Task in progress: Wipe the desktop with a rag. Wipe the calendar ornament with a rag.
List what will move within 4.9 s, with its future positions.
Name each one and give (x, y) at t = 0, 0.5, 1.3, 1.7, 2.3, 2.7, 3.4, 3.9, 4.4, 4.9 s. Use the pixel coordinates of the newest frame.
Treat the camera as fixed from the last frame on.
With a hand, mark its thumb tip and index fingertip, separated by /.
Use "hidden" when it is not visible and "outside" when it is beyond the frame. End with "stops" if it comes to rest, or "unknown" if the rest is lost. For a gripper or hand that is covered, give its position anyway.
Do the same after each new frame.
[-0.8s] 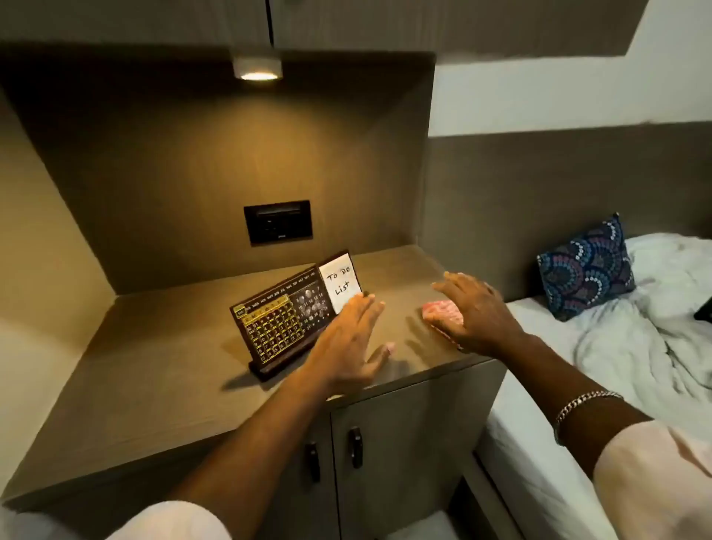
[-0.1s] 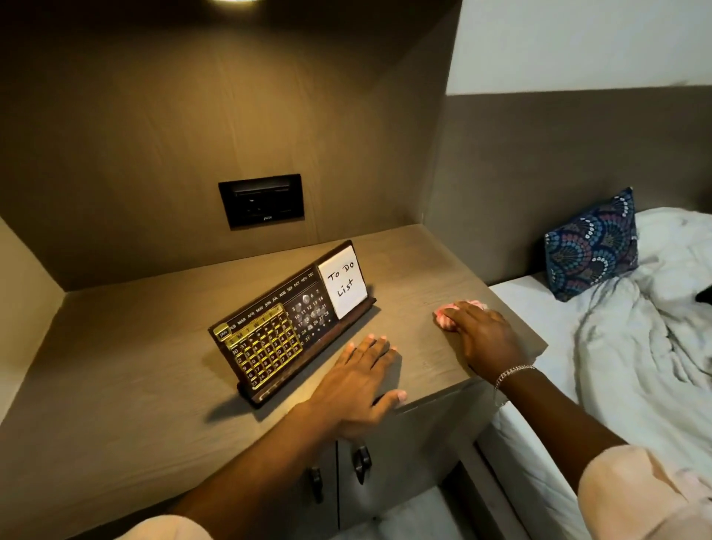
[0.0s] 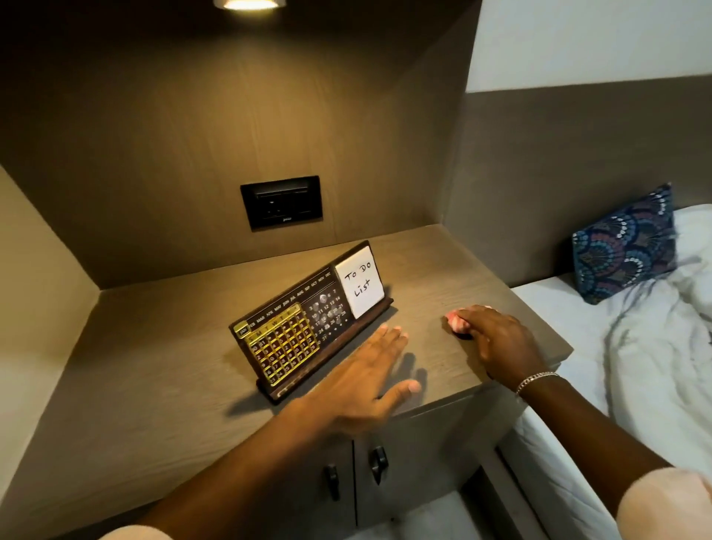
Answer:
pink and white checkered rag: (459, 323) (403, 307) (320, 316) (321, 318) (326, 309) (322, 317) (340, 316) (342, 317) (342, 316) (385, 325)
left hand: (417, 382)/(405, 328) (310, 306)/(311, 245) (308, 322)/(324, 261) (311, 320)/(324, 261) (313, 320)/(325, 261) (316, 321)/(327, 260) (321, 322)/(326, 260) (321, 324)/(327, 261) stops
right hand: (471, 331)/(459, 314) (401, 305)/(405, 281) (312, 320)/(321, 299) (311, 327)/(324, 305) (327, 312)/(328, 293) (325, 319)/(321, 298) (344, 327)/(334, 314) (348, 329)/(337, 316) (349, 332)/(337, 315) (390, 307)/(377, 298)

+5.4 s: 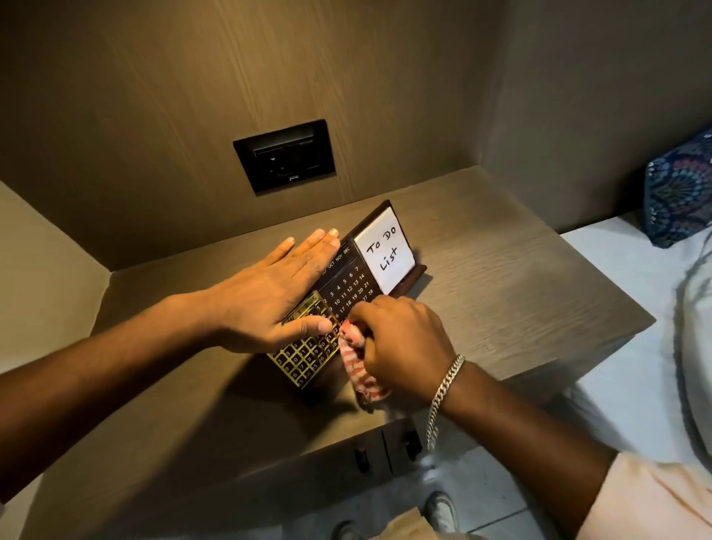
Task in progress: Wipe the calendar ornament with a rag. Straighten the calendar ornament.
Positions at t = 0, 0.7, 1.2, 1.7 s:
pink and white checkered rag: (358, 359) (405, 308) (519, 281) (549, 301)
left hand: (332, 324)/(338, 237) (348, 323)/(353, 235) (340, 309)/(340, 234) (289, 410)/(259, 370)
right hand: (362, 333)/(347, 315) (412, 313)/(394, 297) (489, 335)/(498, 281) (421, 298)/(450, 244)

